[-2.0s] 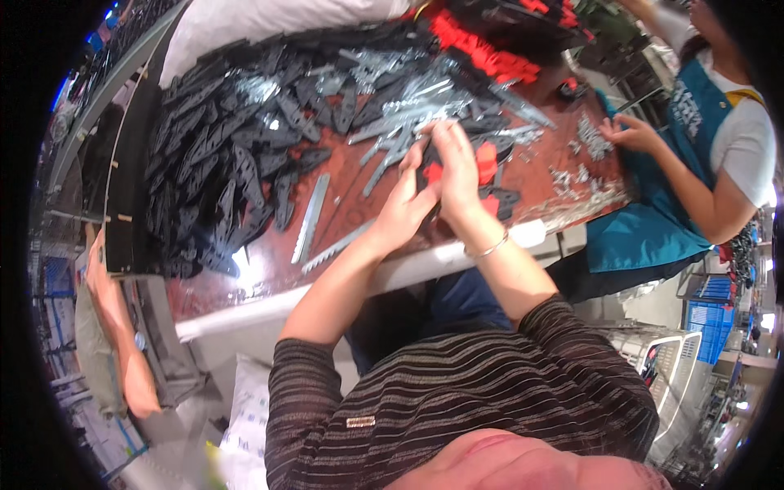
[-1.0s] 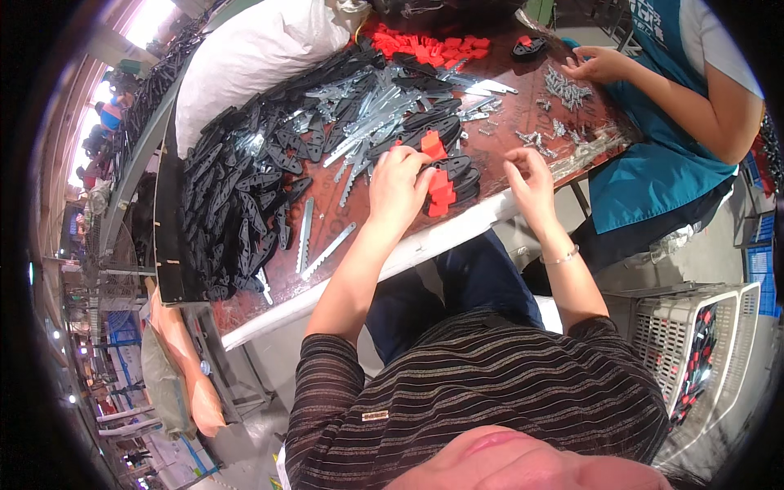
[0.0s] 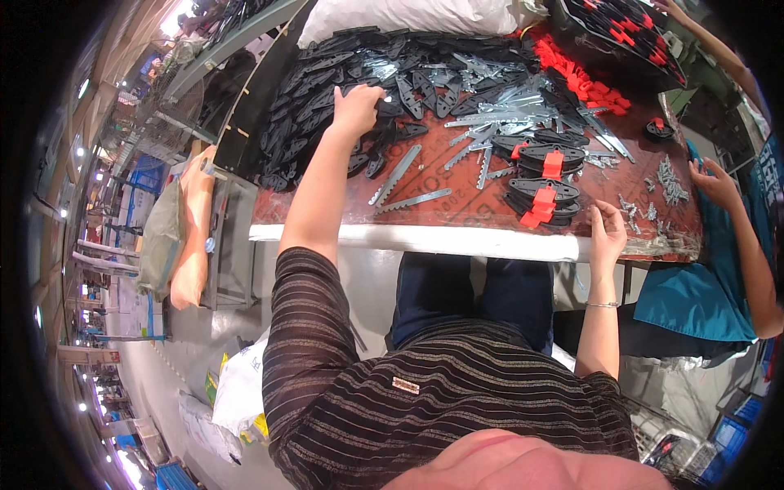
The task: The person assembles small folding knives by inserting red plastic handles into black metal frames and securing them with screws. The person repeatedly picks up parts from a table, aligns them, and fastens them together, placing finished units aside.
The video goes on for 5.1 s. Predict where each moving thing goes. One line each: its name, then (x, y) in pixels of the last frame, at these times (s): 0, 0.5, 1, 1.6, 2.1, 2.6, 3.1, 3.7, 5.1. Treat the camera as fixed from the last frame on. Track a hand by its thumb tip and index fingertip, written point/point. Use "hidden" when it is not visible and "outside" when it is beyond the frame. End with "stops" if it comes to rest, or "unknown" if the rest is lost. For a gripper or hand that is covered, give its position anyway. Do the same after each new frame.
black oval frame: hidden (454, 183) (491, 212) (510, 220) (513, 172) (486, 129) (497, 127) (472, 206) (463, 243)
red plastic insert: hidden hidden hidden hidden hidden (619, 117) (587, 145) (504, 212) (488, 238)
small metal spring: hidden hidden (503, 217) (514, 234) (526, 178) (499, 131) hidden hidden (475, 234)
left hand: (372, 108)/(381, 93) (451, 180)/(458, 166) (491, 211)/(496, 190) (502, 230)/(510, 208) (515, 169)/(521, 165) (481, 124)/(487, 117) (512, 123)/(513, 113) (484, 216)/(478, 196) (476, 242)/(465, 225)
right hand: (595, 207)/(597, 201) (587, 214)/(590, 209) (508, 222)/(510, 219) (499, 249)/(510, 230) (583, 157)/(583, 134) (612, 122)/(618, 109) (659, 124)/(657, 120) (505, 213)/(503, 205) (492, 237)/(489, 231)

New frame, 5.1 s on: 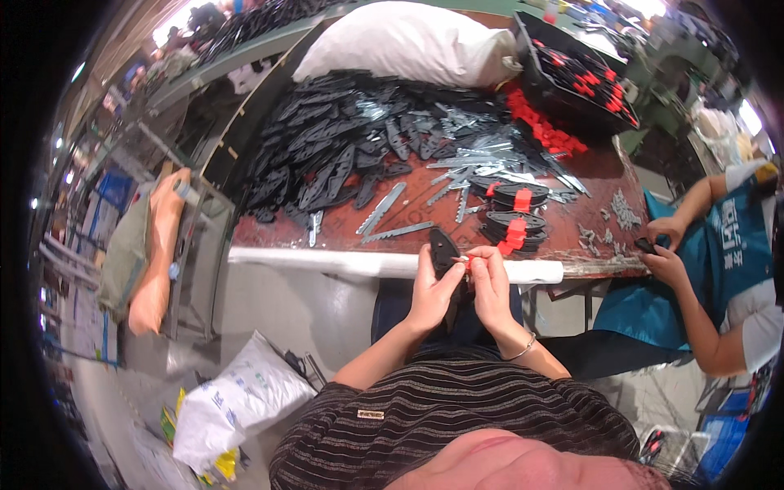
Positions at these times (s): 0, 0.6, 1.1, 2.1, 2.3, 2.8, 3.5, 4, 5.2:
black oval frame: (448, 267) (459, 268) (462, 252) (476, 260) (478, 256) (493, 264) (503, 258) (516, 227) (518, 214)
red plastic insert: (470, 262) (482, 258) hidden hidden hidden (502, 278) (503, 265) (516, 238) (519, 217)
left hand: (461, 265)/(451, 251) (473, 260)/(462, 241) (472, 255)/(461, 224) (479, 269)/(475, 241) (481, 270)/(476, 238) (505, 285)/(494, 237) (506, 271)/(501, 231) (506, 237)/(502, 215) (467, 420)/(473, 416)
right hand: (475, 261)/(471, 257) (489, 257)/(485, 252) (486, 254)/(483, 251) (493, 253)/(485, 231) (499, 246)/(483, 228) (520, 243)/(499, 225) (527, 227)/(502, 224) (543, 226)/(545, 217) (473, 268)/(472, 262)

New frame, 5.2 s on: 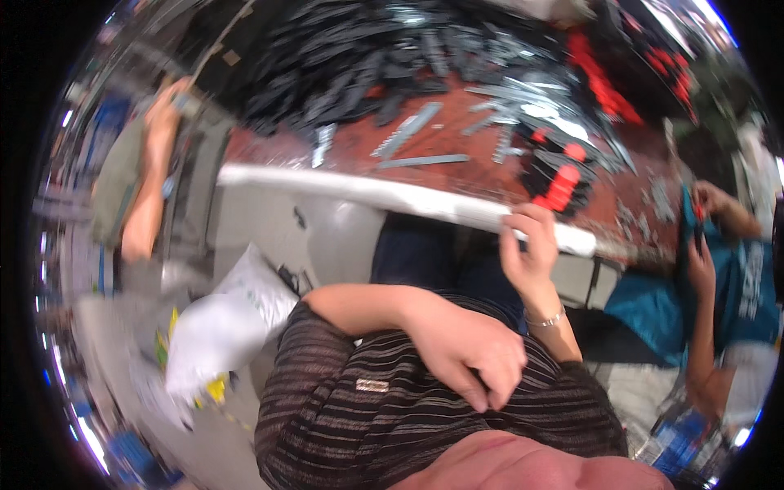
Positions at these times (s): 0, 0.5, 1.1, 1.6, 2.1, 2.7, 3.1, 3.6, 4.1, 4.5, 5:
black oval frame: hidden hidden hidden hidden (358, 88) (444, 150) (471, 172) (485, 183) (494, 184) (495, 179) (487, 188)
red plastic insert: hidden hidden hidden hidden hidden hidden hidden hidden (594, 94) (586, 141) (525, 197)
small metal spring: hidden (618, 220) (522, 213) (473, 176) (468, 169) (468, 162) (481, 178) (501, 188) (506, 189) (510, 181) (504, 188)
left hand: (480, 418)/(485, 410) (474, 416)/(493, 410) (509, 217)/(517, 192) (459, 182)/(459, 178) (372, 94)/(358, 76) (440, 168)/(439, 150) (468, 197)/(470, 175) (490, 184)/(495, 176) (499, 187)/(502, 178) (503, 180)/(505, 169) (504, 194)/(501, 182)
right hand: (507, 224)/(509, 219) (614, 226)/(619, 221) (518, 214)/(520, 211) (481, 174)/(483, 172) (477, 174)/(478, 164) (480, 169)/(483, 161) (485, 185)/(491, 179) (533, 189)/(533, 182) (597, 105)/(594, 89) (588, 142)/(597, 132) (526, 206)/(533, 191)

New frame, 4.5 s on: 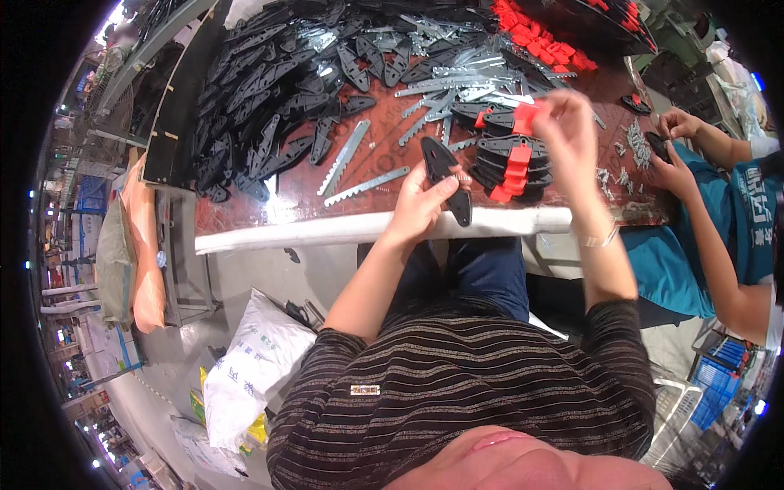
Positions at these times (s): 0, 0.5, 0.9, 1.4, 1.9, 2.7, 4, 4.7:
black oval frame: (446, 180) (434, 192) (443, 188) (447, 182) (442, 185) (453, 207) (519, 216) (524, 137)
red plastic insert: (534, 113) (477, 191) (481, 199) (486, 197) (475, 187) (485, 213) (516, 228) (526, 142)
small metal spring: (462, 179) (452, 191) hidden hidden hidden (471, 207) hidden hidden
left hand: (453, 180)/(454, 167) (454, 197)/(448, 185) (457, 202)/(448, 186) (458, 205)/(449, 185) (454, 210)/(446, 193) (483, 234)/(467, 193) (524, 242)/(526, 198) (360, 158)/(359, 147)
right hand: (536, 114)/(545, 99) (481, 203)/(485, 185) (485, 211)/(489, 194) (484, 210)/(487, 193) (478, 199)/(476, 183) (488, 222)/(496, 208) (547, 179)/(530, 183) (551, 127)/(562, 118)

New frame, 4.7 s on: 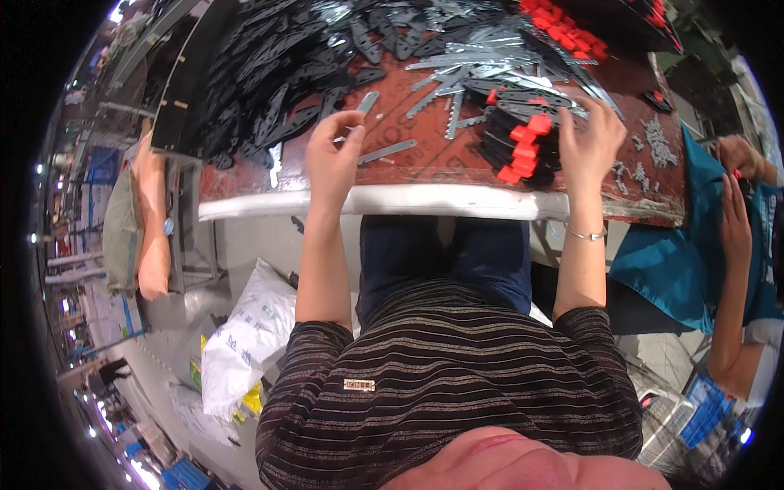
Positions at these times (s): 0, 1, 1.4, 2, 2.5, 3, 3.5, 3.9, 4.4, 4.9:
black oval frame: hidden hidden (406, 35) (411, 133) (434, 157) (436, 153) (441, 149) (438, 169) (414, 110) (414, 111)
small metal spring: hidden (437, 166) (440, 161) (445, 154) (438, 166) (441, 165) (446, 160) (452, 153) (427, 106) (426, 105)
left hand: (365, 130)/(365, 118) (412, 43)/(411, 37) (415, 39)/(401, 30) (403, 140)/(409, 127) (426, 166)/(432, 149) (429, 164)/(433, 145) (433, 161)/(439, 136) (424, 146)/(451, 150) (411, 108)/(416, 98) (414, 109)/(417, 99)
right hand: (566, 110)/(578, 102) (439, 169)/(440, 165) (438, 167)/(438, 157) (449, 160)/(444, 153) (444, 169)/(446, 168) (448, 170)/(449, 168) (444, 171)/(447, 164) (471, 167)/(464, 147) (580, 61)/(590, 63) (573, 59)/(588, 64)

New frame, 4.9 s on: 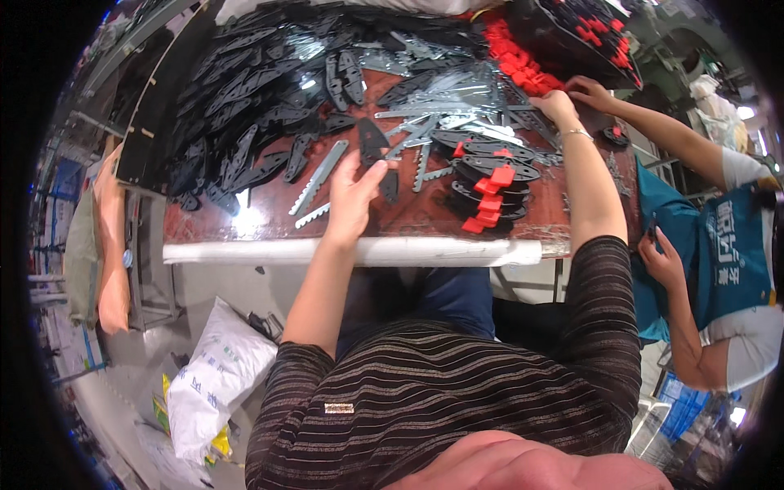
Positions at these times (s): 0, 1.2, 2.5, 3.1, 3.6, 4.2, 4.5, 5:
black oval frame: (377, 159) (380, 190) (442, 227) (503, 150) (501, 160) stops
red plastic insert: (539, 93) (421, 190) (440, 237) (502, 158) (503, 166) stops
black oval frame: hidden hidden hidden hidden hidden (299, 145) (355, 173) (417, 214)
small metal spring: (393, 158) (399, 187) hidden hidden hidden hidden hidden hidden
small metal spring: hidden hidden hidden hidden hidden (455, 234) (419, 227) (432, 214)
left hand: (381, 162)/(384, 151) (390, 197)/(386, 179) (445, 251)/(438, 199) (495, 140)/(498, 129) (413, 181)/(413, 165) (314, 147)/(304, 131) (359, 182)/(356, 169) (424, 226)/(422, 209)
right hand: (533, 101)/(547, 106) (418, 198)/(421, 177) (448, 200)/(440, 193) (535, 232)/(543, 224) (552, 173)/(556, 169) (462, 239)/(461, 229) (426, 232)/(429, 228) (437, 220)/(440, 216)

